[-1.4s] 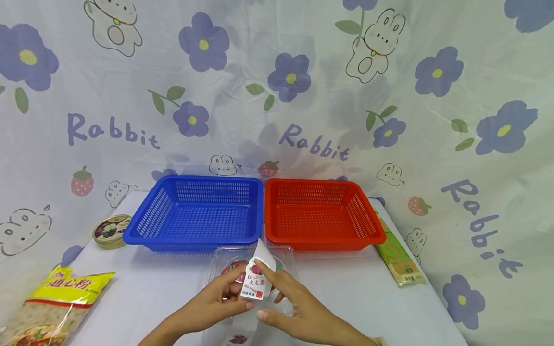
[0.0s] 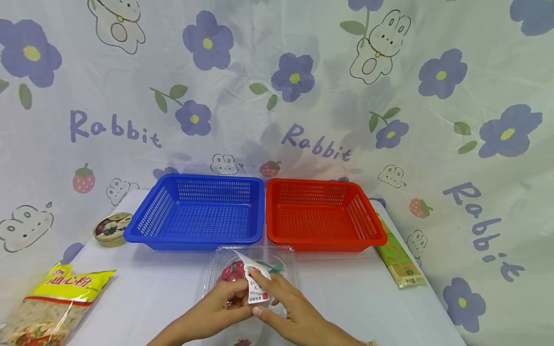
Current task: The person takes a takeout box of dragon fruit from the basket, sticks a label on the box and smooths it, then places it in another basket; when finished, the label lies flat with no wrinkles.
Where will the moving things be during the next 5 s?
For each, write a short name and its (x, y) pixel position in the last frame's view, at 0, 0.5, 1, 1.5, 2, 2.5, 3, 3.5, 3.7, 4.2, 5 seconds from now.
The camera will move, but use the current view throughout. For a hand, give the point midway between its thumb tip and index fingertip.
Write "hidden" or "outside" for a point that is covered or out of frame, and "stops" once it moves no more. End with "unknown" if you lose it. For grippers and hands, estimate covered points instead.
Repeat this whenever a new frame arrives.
dragon fruit label sticker: (257, 286) (259, 292) (262, 295) (259, 282) (261, 268) (262, 257) (261, 265) stops
white label backing strip: (248, 322) (249, 327) (256, 322) (260, 312) (211, 305) (168, 311) (171, 305) (174, 295) (175, 297) (176, 303) (193, 272)
left hand: (250, 311) (251, 322) (250, 330) (249, 329) (208, 300) (159, 295) (163, 290) (163, 286) (164, 293) (165, 302) (160, 301)
right hand: (247, 294) (247, 297) (249, 297) (259, 277) (268, 245) (252, 256) (250, 268) (252, 276) (254, 270) (254, 267) (255, 273)

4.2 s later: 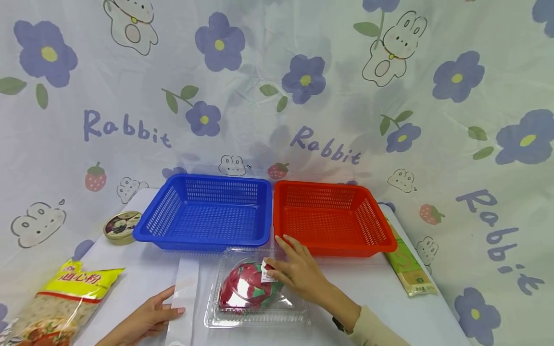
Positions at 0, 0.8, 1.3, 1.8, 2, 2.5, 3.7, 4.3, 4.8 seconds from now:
white label backing strip: (183, 304) (200, 275) stops
left hand: (172, 302) (167, 300) (184, 276) (214, 286) (216, 291) (219, 292) stops
right hand: (262, 270) (262, 276) (281, 288) (295, 291) (297, 293) (294, 298) (291, 298) (293, 298) (295, 299)

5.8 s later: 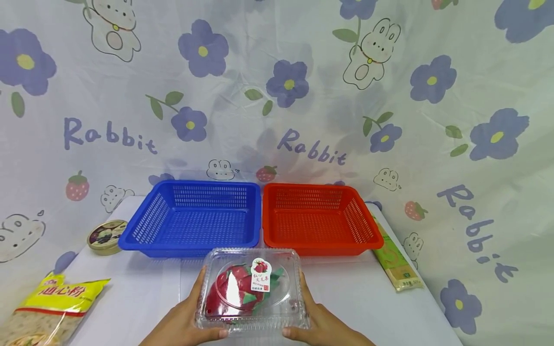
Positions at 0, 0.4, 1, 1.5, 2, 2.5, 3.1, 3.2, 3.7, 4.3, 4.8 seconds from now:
clear plastic box of dragon fruit: (252, 288) (252, 288) (254, 287) (255, 284) (256, 283) (258, 282) (261, 280) (261, 279) (263, 276) (266, 268) (270, 264)
dragon fruit label sticker: (261, 275) (261, 273) (262, 272) (264, 269) (266, 268) (269, 268) (271, 266) (272, 264) (275, 260) (279, 252) (281, 247)
left hand: (207, 298) (207, 296) (208, 295) (211, 292) (211, 291) (214, 293) (217, 290) (218, 289) (222, 284) stops
right hand: (287, 300) (288, 299) (290, 294) (293, 288) (296, 283) (299, 280) (302, 278) (302, 277) (307, 272) (310, 264) (313, 260)

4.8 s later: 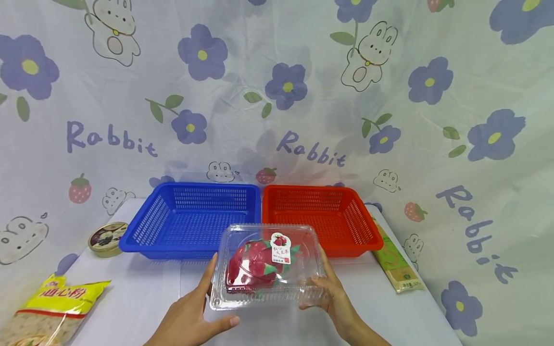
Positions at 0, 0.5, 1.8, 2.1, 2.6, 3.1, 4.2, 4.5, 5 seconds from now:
clear plastic box of dragon fruit: (269, 265) (269, 262) (274, 255) (274, 254) (279, 248) (284, 244) (294, 234) (297, 230) (301, 225)
dragon fruit label sticker: (280, 248) (281, 246) (285, 239) (285, 238) (290, 232) (294, 229) (305, 220) (307, 215) (310, 210)
left hand: (221, 286) (223, 280) (229, 270) (229, 267) (234, 258) (240, 254) (253, 242) (256, 238) (261, 232)
right hand: (312, 261) (313, 258) (315, 252) (315, 250) (317, 245) (322, 243) (330, 234) (333, 229) (336, 225)

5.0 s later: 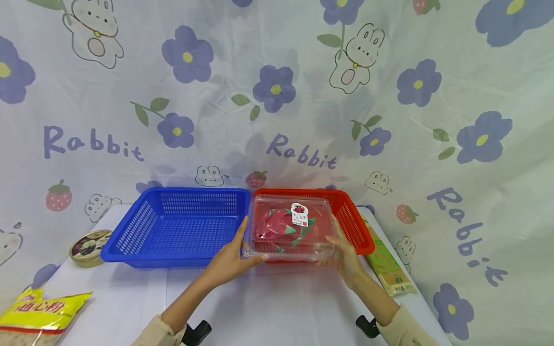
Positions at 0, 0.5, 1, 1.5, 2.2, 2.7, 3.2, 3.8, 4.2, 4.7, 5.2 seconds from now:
clear plastic box of dragon fruit: (291, 230) (292, 226) (292, 221) (292, 219) (299, 215) (299, 216) (298, 218) (299, 221) stops
dragon fruit label sticker: (299, 214) (302, 211) (302, 206) (300, 207) (305, 203) (305, 204) (303, 205) (302, 208) (301, 210) stops
left hand: (250, 238) (253, 233) (255, 227) (254, 231) (259, 242) stops
right hand: (326, 228) (327, 224) (326, 218) (324, 216) (329, 212) (328, 212) (325, 212) (325, 213) (323, 214) (322, 216) (322, 219)

